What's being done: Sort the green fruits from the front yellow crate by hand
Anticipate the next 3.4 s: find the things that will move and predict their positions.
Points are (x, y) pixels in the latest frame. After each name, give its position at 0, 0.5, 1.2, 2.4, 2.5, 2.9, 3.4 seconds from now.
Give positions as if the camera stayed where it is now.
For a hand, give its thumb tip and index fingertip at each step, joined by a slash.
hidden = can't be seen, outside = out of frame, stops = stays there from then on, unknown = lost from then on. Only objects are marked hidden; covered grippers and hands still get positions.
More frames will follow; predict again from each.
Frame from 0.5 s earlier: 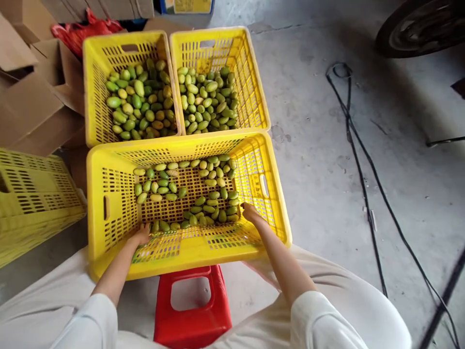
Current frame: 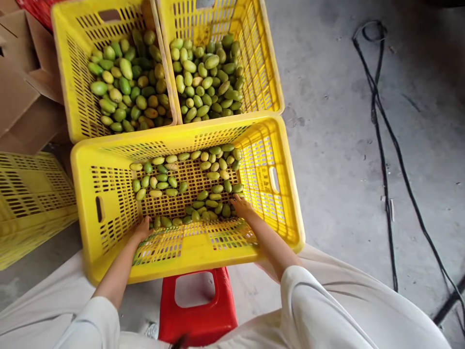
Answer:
light green mango: (157, 222) (157, 226) (156, 241) (153, 227) (157, 223) (160, 245) (155, 237)
dark green mango: hidden (224, 210) (216, 239) (212, 234) (210, 235) (209, 239) (215, 238)
right hand: (236, 213)/(227, 204) (227, 219)/(219, 204) (212, 254)/(201, 218) (199, 218)/(196, 216) (199, 221)/(198, 209) (197, 222)/(193, 222) (196, 216)/(197, 221)

